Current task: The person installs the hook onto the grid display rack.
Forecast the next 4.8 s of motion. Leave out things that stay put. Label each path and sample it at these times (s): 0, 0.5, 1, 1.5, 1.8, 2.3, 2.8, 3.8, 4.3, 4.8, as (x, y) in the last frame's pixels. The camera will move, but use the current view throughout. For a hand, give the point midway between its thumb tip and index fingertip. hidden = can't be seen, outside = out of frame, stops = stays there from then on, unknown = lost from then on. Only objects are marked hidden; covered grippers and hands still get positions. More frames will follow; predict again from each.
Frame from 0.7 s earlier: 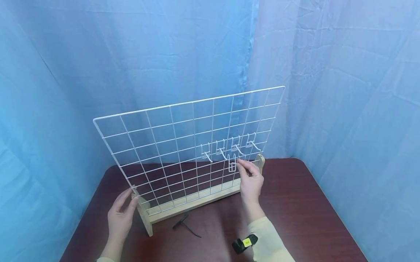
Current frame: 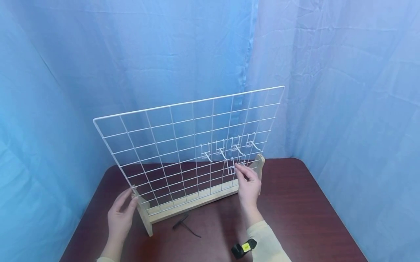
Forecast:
right hand: (240, 166) (240, 168) (241, 173) (238, 183) (233, 190) (222, 202) (213, 212) (200, 225) (198, 230) (198, 232)

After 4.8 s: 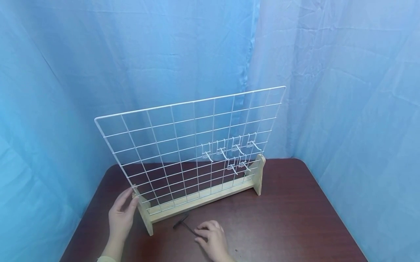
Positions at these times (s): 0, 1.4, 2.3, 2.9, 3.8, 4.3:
black wire hook: (185, 223) (196, 220) (206, 204) (216, 187) (220, 169) (220, 170)
right hand: (198, 232) (209, 215) (221, 201) (231, 189) (236, 173) (235, 173)

